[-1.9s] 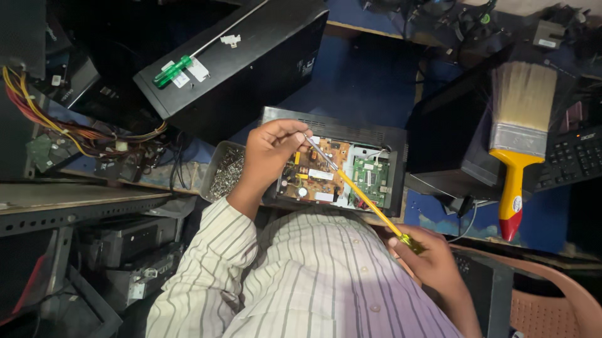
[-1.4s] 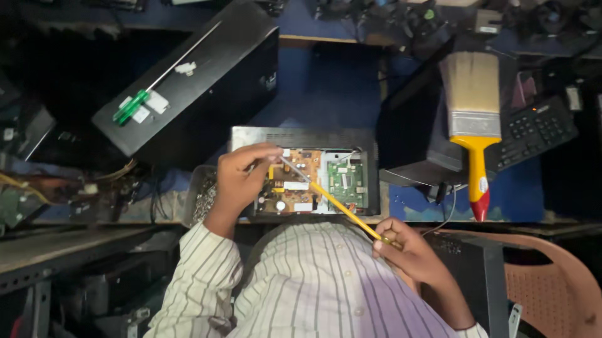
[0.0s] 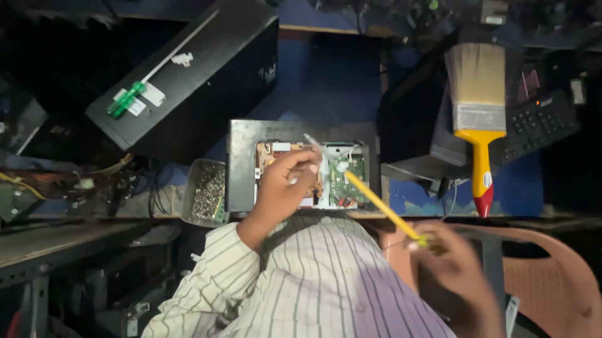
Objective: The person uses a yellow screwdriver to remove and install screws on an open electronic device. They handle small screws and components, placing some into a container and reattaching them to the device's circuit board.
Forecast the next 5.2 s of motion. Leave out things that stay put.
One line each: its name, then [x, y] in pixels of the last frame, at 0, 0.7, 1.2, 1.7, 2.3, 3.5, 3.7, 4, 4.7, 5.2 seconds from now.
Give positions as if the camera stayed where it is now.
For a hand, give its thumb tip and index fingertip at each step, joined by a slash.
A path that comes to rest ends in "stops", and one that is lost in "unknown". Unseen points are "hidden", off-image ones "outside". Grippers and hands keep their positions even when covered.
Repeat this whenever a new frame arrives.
long yellow screwdriver: [378, 202] [477, 211] [457, 187] [449, 181] [444, 178] [372, 125] [372, 126] [379, 120] [377, 131] [375, 125]
small metal screw: [307, 136] [369, 170] hidden hidden hidden hidden hidden hidden hidden hidden
left hand: [318, 170]/[322, 158] [341, 217]/[351, 191] [341, 214]/[350, 191] [339, 214]/[349, 192] [339, 212]/[345, 200] [364, 148]/[365, 126] [372, 144]/[364, 125] [365, 142]/[368, 119] [373, 148]/[371, 122] [370, 144]/[365, 125]
right hand: [411, 252]/[411, 230] [556, 236]/[544, 250] [519, 240]/[517, 192] [507, 216]/[501, 183] [501, 225]/[501, 172] [413, 132]/[406, 102] [399, 114]/[420, 87] [400, 130]/[392, 90] [413, 136]/[451, 99] [401, 131]/[426, 88]

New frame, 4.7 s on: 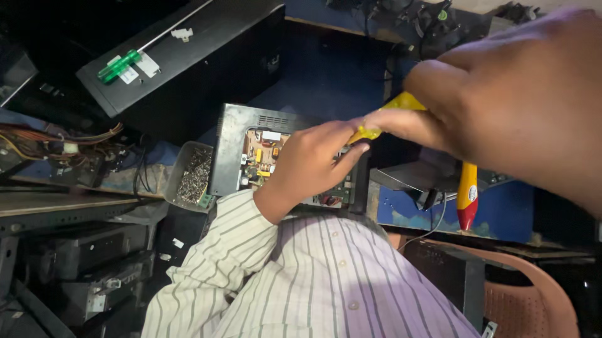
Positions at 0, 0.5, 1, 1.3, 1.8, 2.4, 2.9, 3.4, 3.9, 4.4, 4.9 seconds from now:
long yellow screwdriver: [369, 131] [366, 124] [371, 124] [365, 114] [363, 112] [371, 115] [398, 125] [436, 142] [433, 190] [416, 200] [413, 197]
small metal screw: hidden hidden hidden hidden hidden hidden hidden hidden [254, 148] [281, 153] [279, 153]
left hand: [364, 148]/[364, 121] [361, 144]/[358, 124] [359, 143]/[359, 126] [355, 140]/[361, 121] [348, 139]/[347, 132] [358, 138]/[362, 113] [255, 118]/[254, 101] [162, 83]/[156, 83] [255, 150]/[258, 142] [275, 159]/[283, 152] [276, 158]/[282, 149]
right hand: [402, 139]/[445, 107] [390, 131]/[420, 90] [373, 122]/[402, 80] [371, 117]/[383, 64] [349, 114]/[394, 89] [371, 113]/[392, 93] [410, 120]/[436, 103] [474, 146]/[487, 130] [503, 222]/[498, 204] [491, 236]/[506, 224] [483, 229]/[501, 218]

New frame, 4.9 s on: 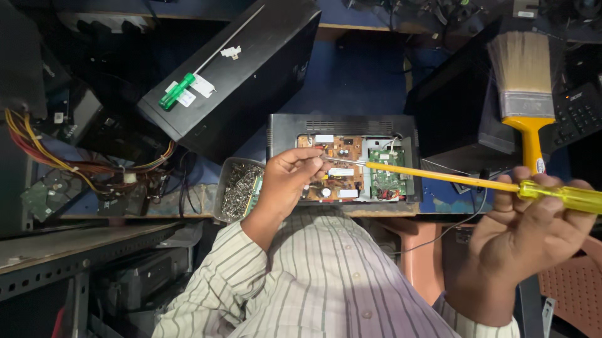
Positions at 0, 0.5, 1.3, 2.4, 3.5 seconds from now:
long yellow screwdriver: [466, 180] [460, 190] [498, 204] [519, 247] [504, 220]
small metal screw: [322, 156] [317, 158] [345, 157] hidden [376, 198]
left hand: [317, 162]/[321, 152] [312, 161]/[316, 154] [354, 170]/[357, 155] [350, 191]/[353, 182] [347, 190]/[352, 184]
right hand: [551, 201]/[567, 188] [527, 203]/[544, 200] [590, 233]/[599, 227] [581, 268]/[596, 254] [537, 231]/[555, 215]

